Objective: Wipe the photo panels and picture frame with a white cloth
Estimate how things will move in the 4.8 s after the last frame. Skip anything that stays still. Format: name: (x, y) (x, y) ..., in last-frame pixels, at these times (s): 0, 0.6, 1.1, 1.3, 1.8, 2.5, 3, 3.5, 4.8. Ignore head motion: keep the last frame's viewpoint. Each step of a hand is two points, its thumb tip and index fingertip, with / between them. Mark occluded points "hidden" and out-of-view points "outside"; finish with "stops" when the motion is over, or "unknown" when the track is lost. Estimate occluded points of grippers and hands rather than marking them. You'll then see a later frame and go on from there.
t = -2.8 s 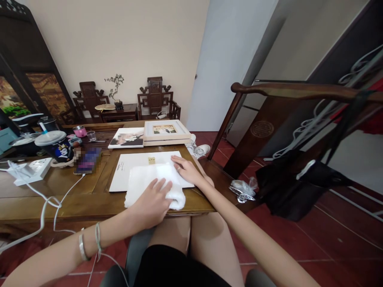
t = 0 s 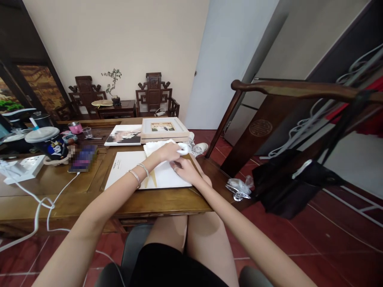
white cloth: (165, 149) (150, 161) (151, 162) (149, 151) (152, 181) (142, 150) (128, 178) (131, 157) (124, 153)
left hand: (175, 153)/(177, 156) (159, 179)/(166, 176) (161, 176)/(167, 172) (163, 161)/(165, 157) (167, 199)/(167, 195) (157, 155)/(158, 153) (141, 196)/(146, 195) (146, 168)/(148, 167) (138, 159)/(140, 159)

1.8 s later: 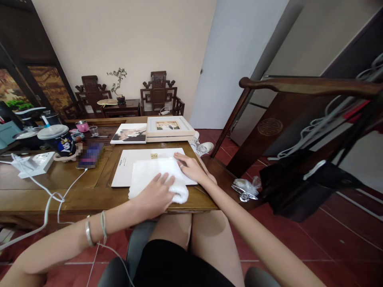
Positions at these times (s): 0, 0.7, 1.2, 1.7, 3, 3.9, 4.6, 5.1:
white cloth: (157, 179) (147, 148) (134, 176) (137, 155) (129, 151) (125, 161) (112, 178) (121, 157)
left hand: (172, 196)/(172, 193) (162, 153)/(163, 151) (147, 193)/(152, 192) (151, 166)/(153, 165) (144, 157)/(145, 157) (140, 171)/(142, 172) (125, 192)/(129, 194) (133, 166)/(137, 167)

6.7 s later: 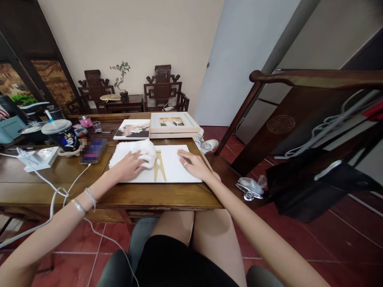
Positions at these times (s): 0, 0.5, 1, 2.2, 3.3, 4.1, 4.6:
white cloth: (133, 155) (134, 162) hidden hidden (172, 157) (165, 144) (161, 143)
right hand: (181, 159)/(175, 153) (181, 160)/(175, 154) (181, 160)/(175, 153) (181, 160)/(174, 153) (190, 146)/(184, 143) (182, 160)/(175, 156) (181, 160)/(174, 155)

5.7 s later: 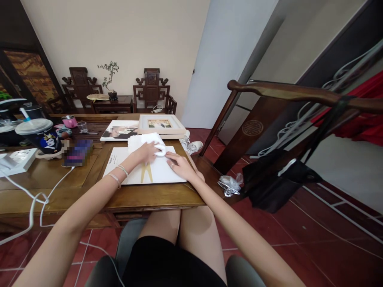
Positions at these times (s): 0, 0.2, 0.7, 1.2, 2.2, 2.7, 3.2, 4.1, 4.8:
white cloth: (147, 144) (146, 150) (148, 170) (144, 147) (141, 149) (144, 177) (140, 147) (115, 178) (120, 148)
left hand: (155, 154)/(159, 155) (153, 161)/(157, 161) (156, 187)/(161, 187) (156, 157)/(158, 155) (155, 160)/(158, 160) (156, 198)/(156, 195) (155, 156)/(157, 156) (126, 197)/(129, 199) (134, 157)/(133, 158)

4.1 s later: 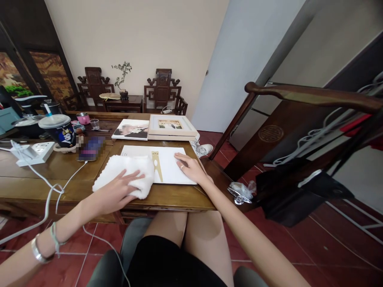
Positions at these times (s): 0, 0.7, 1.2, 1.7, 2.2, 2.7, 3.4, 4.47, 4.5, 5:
white cloth: (126, 174) (130, 145) (122, 174) (125, 145) (121, 162) (132, 158) (126, 178) (155, 145) (155, 145) (159, 178)
left hand: (135, 194)/(138, 196) (144, 155)/(142, 156) (128, 192)/(133, 197) (136, 151)/(134, 154) (130, 178)/(132, 180) (142, 171)/(144, 173) (136, 200)/(138, 199) (170, 153)/(168, 151) (169, 153)/(167, 151) (176, 199)/(170, 195)

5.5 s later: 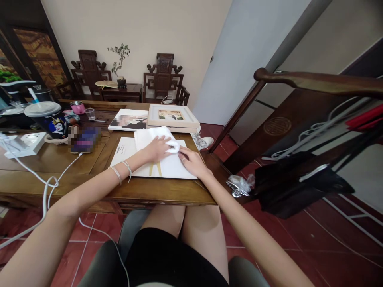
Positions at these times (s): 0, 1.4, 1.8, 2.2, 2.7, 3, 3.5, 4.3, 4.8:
white cloth: (155, 140) (163, 137) (161, 140) (172, 161) (158, 148) (158, 138) (157, 164) (151, 136) (153, 174)
left hand: (171, 153)/(172, 151) (173, 144)/(174, 148) (169, 149)/(175, 149) (182, 183)/(184, 181) (167, 159)/(170, 161) (167, 148)/(169, 150) (165, 179)/(167, 182) (161, 142)/(163, 143) (163, 194)/(166, 194)
right hand: (180, 155)/(171, 148) (180, 155)/(173, 147) (183, 149)/(178, 142) (188, 143)/(181, 140) (181, 155)/(172, 148) stops

